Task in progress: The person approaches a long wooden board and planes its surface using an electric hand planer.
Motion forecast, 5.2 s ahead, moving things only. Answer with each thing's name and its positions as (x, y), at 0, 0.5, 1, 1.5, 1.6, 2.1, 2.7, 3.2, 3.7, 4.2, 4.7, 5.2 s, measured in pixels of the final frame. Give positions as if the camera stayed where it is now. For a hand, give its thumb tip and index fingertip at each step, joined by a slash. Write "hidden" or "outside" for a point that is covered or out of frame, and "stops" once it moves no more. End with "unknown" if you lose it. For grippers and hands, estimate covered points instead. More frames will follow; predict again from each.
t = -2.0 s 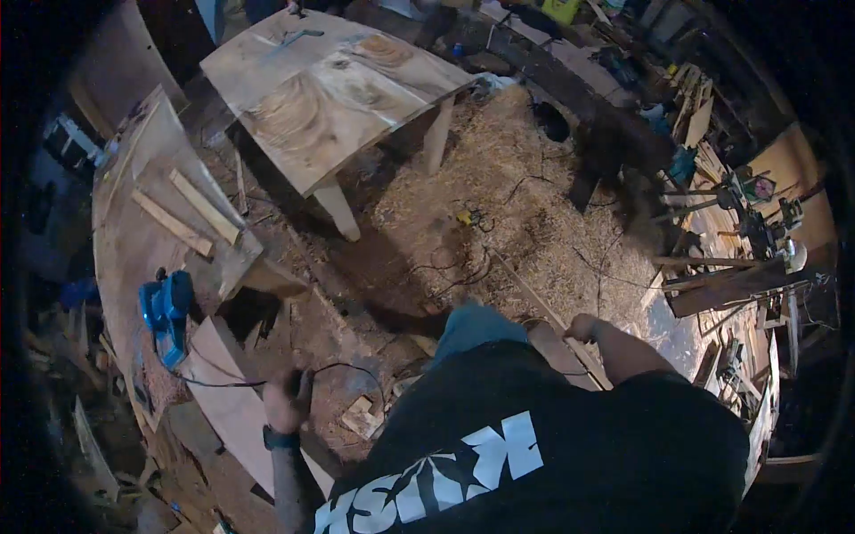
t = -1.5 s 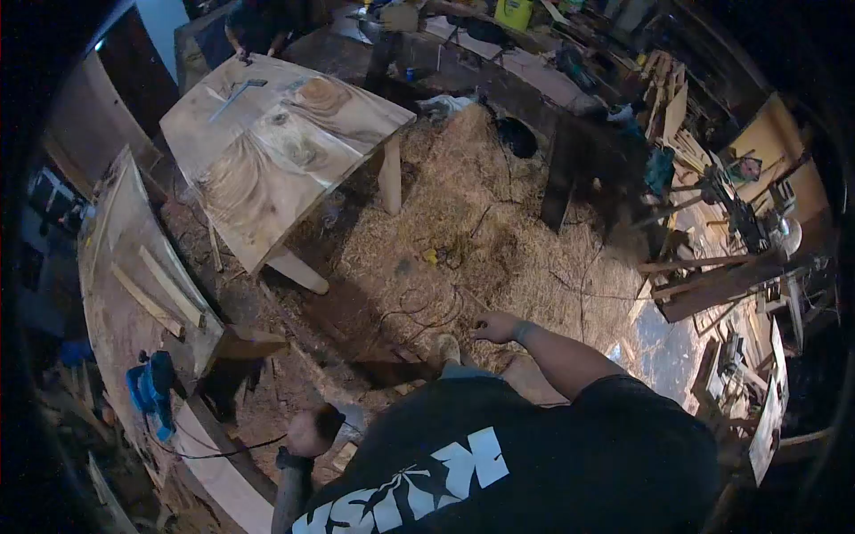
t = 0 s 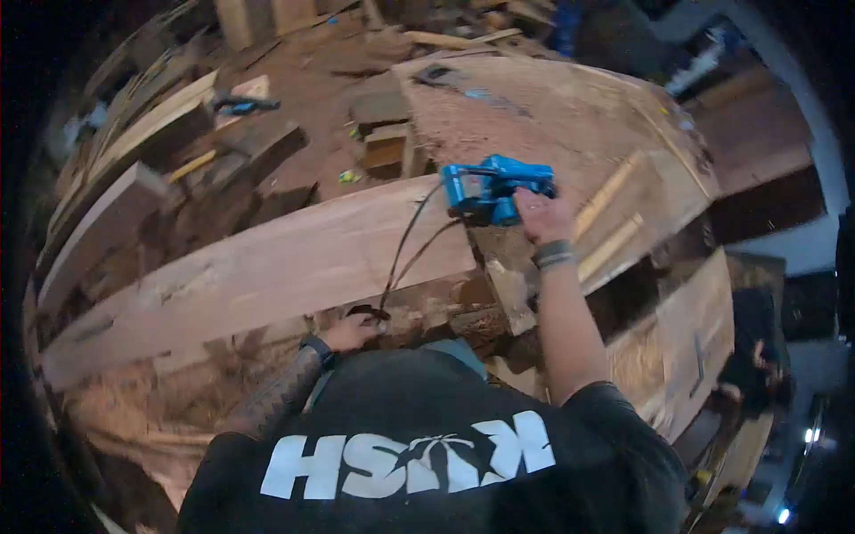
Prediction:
blue electric hand planer: (496, 190) (519, 217) (509, 214) (488, 210) (480, 207) (358, 232) (177, 302) (315, 234) (353, 205) (171, 272) (260, 240) (391, 198)
black power cord: (387, 291) (370, 338) (435, 326) (429, 313) (424, 312) (386, 332) (256, 376) (318, 333) (326, 324) (263, 373) (232, 320) (278, 264)
left hand: (382, 328)/(380, 323) (347, 348)/(337, 340) (389, 334)/(377, 326) (399, 329)/(390, 318) (397, 330)/(388, 320) (353, 354)/(344, 346) (266, 407)/(261, 407) (304, 356)/(296, 344) (311, 333)/(303, 333) (276, 396)/(270, 399) (203, 316)/(184, 322) (353, 208)/(339, 196)
right hand: (556, 180)/(535, 179) (564, 162)/(544, 174) (548, 194)/(539, 200) (537, 199)/(524, 189) (530, 196)/(517, 185) (367, 216)/(373, 207) (130, 305)/(151, 296) (311, 216)/(315, 209) (376, 183)/(372, 176) (124, 276)/(148, 266) (233, 229)/(240, 223) (417, 187)/(400, 176)

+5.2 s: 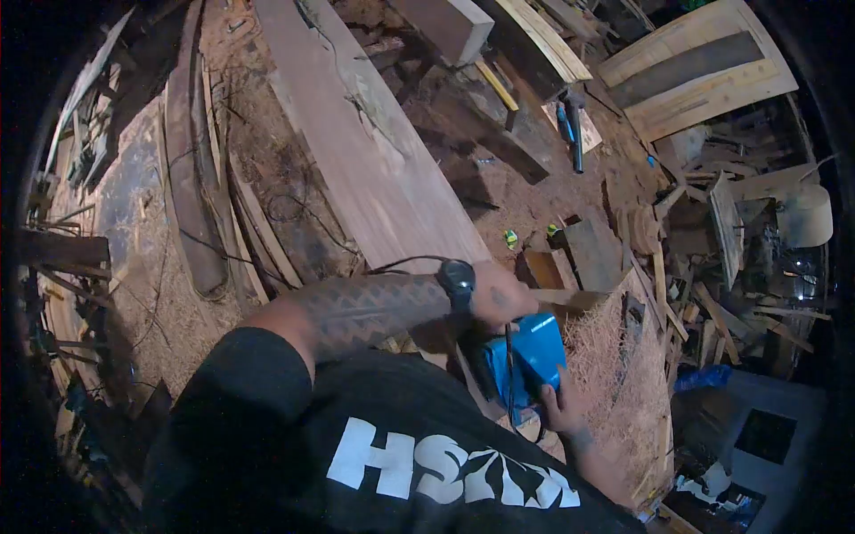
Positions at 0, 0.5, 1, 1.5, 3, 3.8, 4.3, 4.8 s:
blue electric hand planer: (524, 354) (437, 194) (351, 53) (444, 243) (354, 109) (502, 436) (487, 413) (459, 366)
black power cord: (434, 260) (378, 273) (364, 219) (355, 327) (320, 277) (324, 300) (305, 289) (301, 286)
left hand: (512, 337)/(519, 312) (357, 230)/(351, 199) (336, 233)/(340, 225) (342, 321)/(346, 306) (299, 327)/(290, 322) (380, 367)/(374, 361) (350, 355)/(339, 346) (340, 340)/(333, 335)
right hand: (542, 388)/(548, 363) (454, 177)/(459, 192) (349, 8)/(357, 27) (474, 262)/(469, 252) (353, 80)/(351, 59) (519, 490)/(521, 471) (509, 472)/(509, 454) (476, 430)/(481, 405)

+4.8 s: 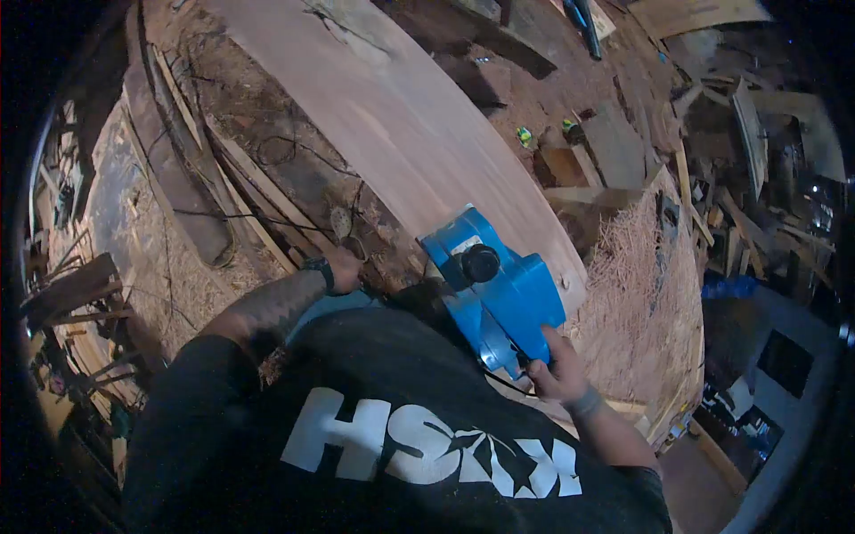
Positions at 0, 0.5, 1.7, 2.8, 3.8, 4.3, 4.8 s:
blue electric hand planer: (494, 291) (393, 184) (220, 10) hidden hidden hidden hidden
black power cord: (301, 227) (291, 230) (309, 177) (203, 50) (150, 8) hidden hidden
left hand: (355, 276)/(347, 272) (339, 283)/(333, 278) (287, 237)/(289, 233) (201, 20)/(203, 40) unknown
right hand: (523, 367)/(525, 335) (412, 202)/(427, 210) outside unknown

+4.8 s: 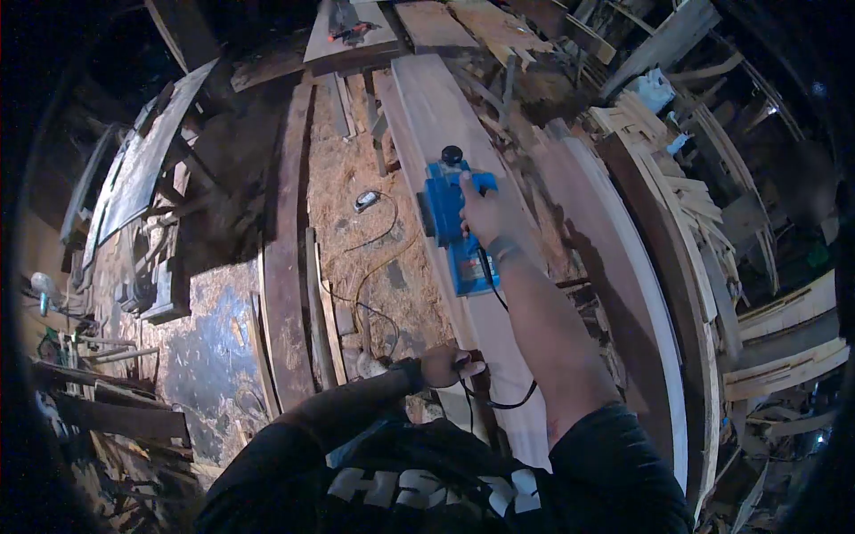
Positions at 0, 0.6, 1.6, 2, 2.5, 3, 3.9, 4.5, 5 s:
blue electric hand planer: (457, 219) (421, 125) (397, 53) (389, 40) (389, 40) (392, 41) (392, 42) (405, 25) (473, 135)
black power cord: (484, 400) (428, 285) (407, 187) (396, 166) (394, 118) (351, 33) (371, 92) (383, 129) (428, 172)
left hand: (478, 370)/(467, 370) (414, 255)/(399, 263) (389, 182)/(386, 191) (371, 160)/(373, 170) (358, 134)/(363, 137) (368, 21)/(374, 17) (359, 17)/(362, 13) (358, 131)/(378, 120) (379, 179)/(381, 194)
right hand: (464, 172)/(464, 208) (429, 94)/(434, 107) (401, 30)/(402, 49) (395, 20)/(397, 36) (396, 23)/(407, 35) (398, 31)/(413, 33) (399, 35)/(409, 38) (405, 19)/(413, 23) (478, 175)/(468, 167)

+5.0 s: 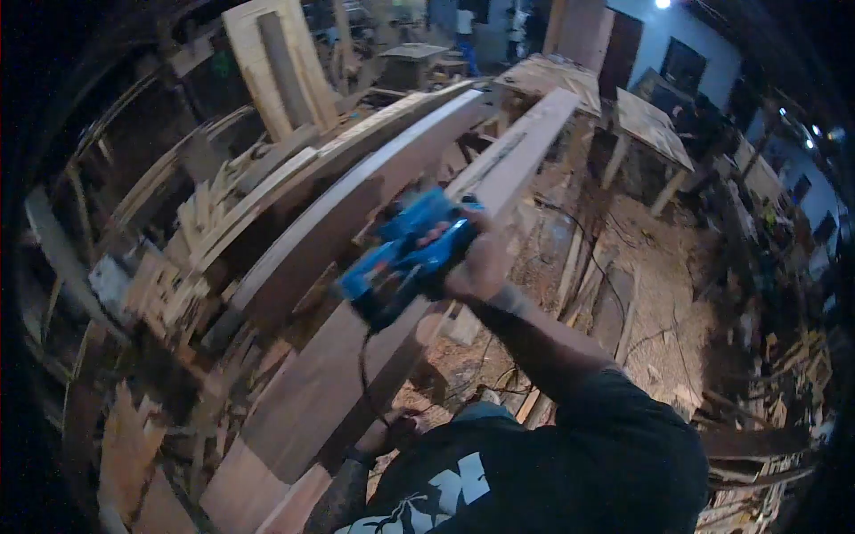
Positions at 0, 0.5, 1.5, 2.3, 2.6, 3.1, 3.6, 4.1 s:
blue electric hand planer: (407, 256) (616, 379) hidden (652, 202) (639, 159) (600, 86) (582, 85) (577, 83)
black power cord: (370, 394) (570, 316) (602, 179) (614, 125) (596, 113) (593, 107) (592, 92) (594, 93)
left hand: (411, 426)/(418, 420) (497, 328)/(487, 334) (591, 176)/(593, 176) (599, 117)/(594, 115) (581, 105)/(575, 104) (574, 102)/(571, 102) (583, 90)/(579, 94) (588, 93)/(585, 96)
right hand: (462, 207)/(455, 221) (630, 355)/(624, 364) (629, 258)/(632, 265) (649, 201)/(650, 204) (639, 158)/(642, 162) (605, 85)/(604, 86) (588, 79)/(586, 82) (582, 76)/(579, 79)

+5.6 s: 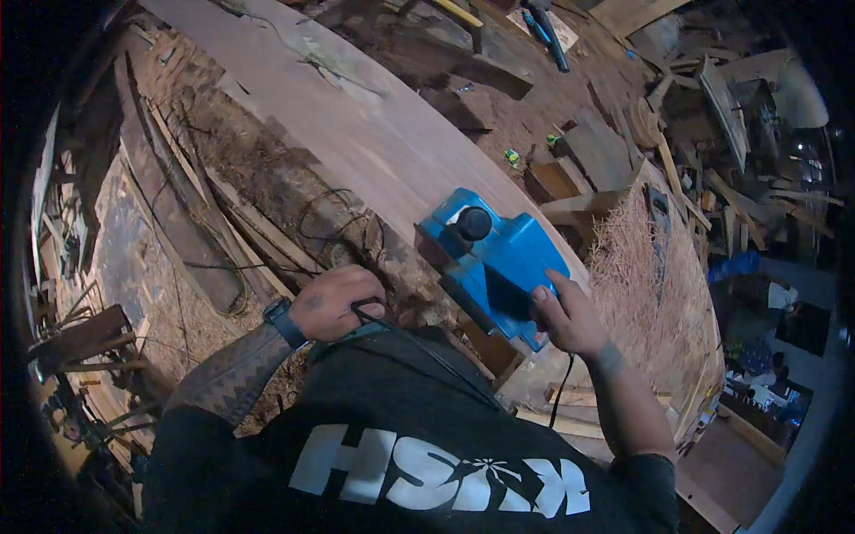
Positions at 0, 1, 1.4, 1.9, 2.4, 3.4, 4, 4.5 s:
blue electric hand planer: (494, 267) (312, 121) (263, 80) (246, 67) (238, 49) (185, 7) (172, 0) outside
black power cord: (421, 350) (289, 248) (258, 135) (302, 11) (225, 58) (248, 62) (199, 42) (158, 39)
left hand: (377, 316)/(380, 297) (250, 208)/(260, 214) (207, 60)/(205, 51) (242, 28)/(233, 30) (187, 31)/(188, 31) (232, 66)/(250, 50) (173, 64)/(187, 57) (145, 51)/(154, 46)
right hand: (535, 292)/(536, 283) (327, 82)/(342, 107) (260, 35)/(280, 63) (238, 19)/(265, 37) (234, 8)/(254, 25) outside outside unknown

